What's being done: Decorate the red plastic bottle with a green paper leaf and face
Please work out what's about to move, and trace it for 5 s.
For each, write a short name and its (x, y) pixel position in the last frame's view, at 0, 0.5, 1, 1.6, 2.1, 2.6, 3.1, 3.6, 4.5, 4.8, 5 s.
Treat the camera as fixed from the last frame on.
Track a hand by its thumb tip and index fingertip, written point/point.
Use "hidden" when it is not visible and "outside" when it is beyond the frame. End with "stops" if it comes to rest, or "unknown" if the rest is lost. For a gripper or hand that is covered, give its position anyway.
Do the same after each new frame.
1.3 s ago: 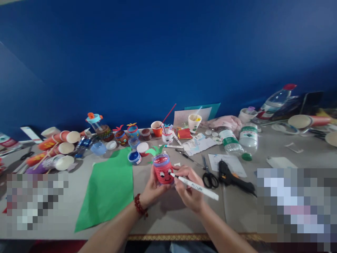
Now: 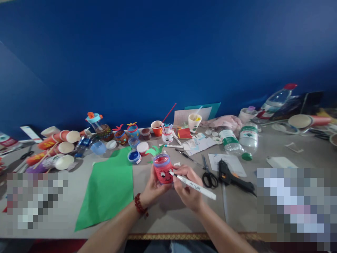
red bottle with a face and green leaf: (163, 169) (163, 169) (163, 169) (165, 169) (166, 170) (165, 170) (163, 167) (160, 164) (162, 165) (158, 162) (143, 152)
white acrylic marker: (194, 186) (199, 184) (200, 177) (197, 184) (197, 183) (200, 181) (198, 175) (186, 182) stops
left hand: (171, 185)/(163, 161) (168, 184)/(164, 163) (167, 184)/(167, 164) (170, 186)/(165, 161) (170, 186)/(165, 162) (170, 187)/(165, 163) (166, 182)/(165, 161) (164, 179)/(161, 160) (166, 179)/(158, 158) (162, 175)/(152, 153) (147, 165)/(137, 145)
right hand: (176, 177)/(175, 176) (179, 175)/(179, 175) (182, 171)/(182, 172) (177, 176)/(176, 174) (178, 175)/(177, 174) (181, 174)/(180, 173) (183, 163)/(180, 160) (172, 171)/(171, 167) (174, 170)/(175, 162) stops

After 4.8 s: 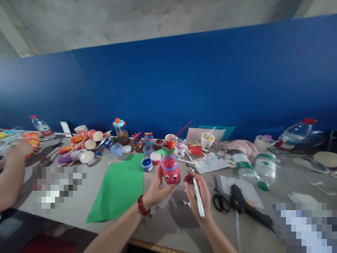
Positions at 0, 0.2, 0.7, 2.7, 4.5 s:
red bottle with a face and green leaf: (171, 171) (159, 158) (131, 149) hidden (136, 151)
large green paper sheet: (120, 188) (120, 188) (120, 188) hidden (119, 219)
left hand: (173, 184)/(166, 162) (162, 172)/(155, 151) (135, 159)/(130, 145) unknown

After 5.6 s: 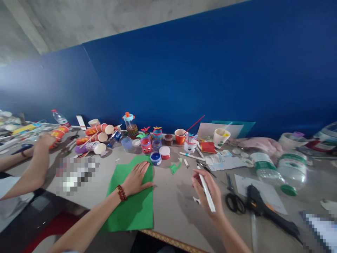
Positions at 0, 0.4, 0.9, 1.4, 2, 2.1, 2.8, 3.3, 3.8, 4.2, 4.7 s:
white acrylic marker: (207, 192) (206, 191) (199, 188) (208, 184) (218, 167) (218, 168) (212, 170) (215, 181) (247, 200) (203, 169) (193, 155)
small white marker cap: (186, 163) (186, 163) (186, 163) (186, 163) (187, 166) (187, 166) (187, 171) (191, 184) (205, 201) hidden hidden
large green paper sheet: (133, 198) (134, 197) (133, 192) (136, 173) stops
left hand: (153, 183)/(151, 163) (154, 184)/(153, 165) (167, 213)/(171, 189) (177, 196)/(187, 197) (188, 163)/(189, 166) (188, 163)/(189, 166) (190, 171)/(191, 172) (191, 184)/(188, 190) (205, 205)/(199, 203) (184, 172)/(182, 173) (172, 184)/(172, 182)
right hand: (195, 178)/(194, 172) (194, 178)/(193, 172) (191, 179)/(189, 170) (200, 177)/(197, 164) (205, 164)/(205, 167) (206, 163)/(206, 168) (202, 167)/(201, 173) (203, 178)/(200, 186) (227, 196)/(217, 207) (209, 167)/(208, 169) (199, 159)/(196, 158)

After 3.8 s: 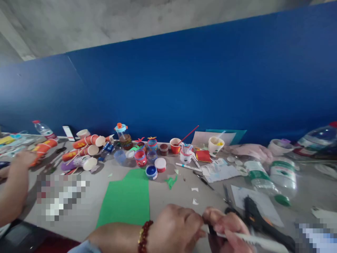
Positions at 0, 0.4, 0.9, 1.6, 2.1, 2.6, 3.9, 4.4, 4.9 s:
white acrylic marker: (250, 239) (201, 188) (189, 168) (187, 170) (190, 172) stops
left hand: (205, 235)/(199, 231) (181, 189)/(179, 190) (169, 202)/(169, 199) (176, 213)/(174, 210) (151, 155)/(153, 155) (155, 154)/(155, 159) (115, 140)/(111, 141) unknown
right hand: (228, 229)/(218, 237) (206, 186)/(205, 186) (195, 171)/(192, 170) (194, 178)/(188, 176) (193, 194)/(188, 188) (195, 199)/(189, 194) (198, 199)/(192, 194) (201, 200)/(195, 193) (203, 204)/(195, 191)

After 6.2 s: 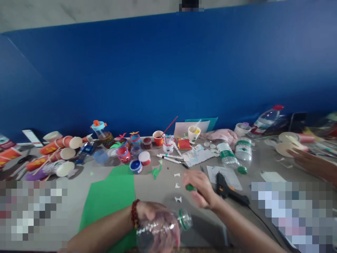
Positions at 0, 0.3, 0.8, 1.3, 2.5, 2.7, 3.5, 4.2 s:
small clear plastic bottle without a label: (161, 231) (156, 183) (156, 180) (158, 183) (164, 185) (163, 186) (167, 214) (160, 219)
green bottle cap: (190, 187) (180, 167) (175, 168) (176, 167) hidden hidden hidden hidden
black-handled scissors: (207, 184) (207, 184) (207, 184) (207, 184) (206, 186) (204, 185) (172, 183) (171, 181)
left hand: (159, 222)/(178, 229) (160, 200)/(162, 178) (161, 189)/(160, 173) (164, 189)/(161, 177) (163, 183)/(165, 177) (163, 184)/(166, 178) (162, 232)/(179, 200) (151, 236)/(174, 209)
right hand: (189, 187)/(187, 190) (179, 169)/(177, 165) (177, 171)/(174, 166) (179, 170)/(176, 165) (209, 190)/(210, 190) (210, 190)/(209, 188) (183, 190)/(185, 192) (190, 186)/(185, 186)

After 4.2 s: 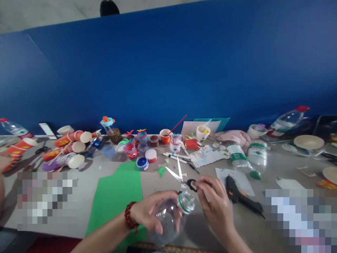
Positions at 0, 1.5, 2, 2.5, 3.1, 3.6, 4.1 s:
small clear plastic bottle without a label: (168, 219) (174, 185) (170, 182) (169, 181) stops
black-handled scissors: (183, 182) (193, 187) (191, 189) (192, 196) (199, 200) stops
left hand: (161, 236)/(183, 211) (170, 184)/(175, 178) (168, 184)/(173, 177) (166, 185)/(171, 175) (167, 186)/(172, 177) (167, 183)/(171, 175) (164, 181)/(171, 174)
right hand: (199, 188)/(194, 188) (191, 190)/(192, 197) (189, 196)/(185, 193) (191, 204)/(190, 206) (195, 211)/(208, 215) (197, 213)/(211, 216) (196, 211)/(211, 214)

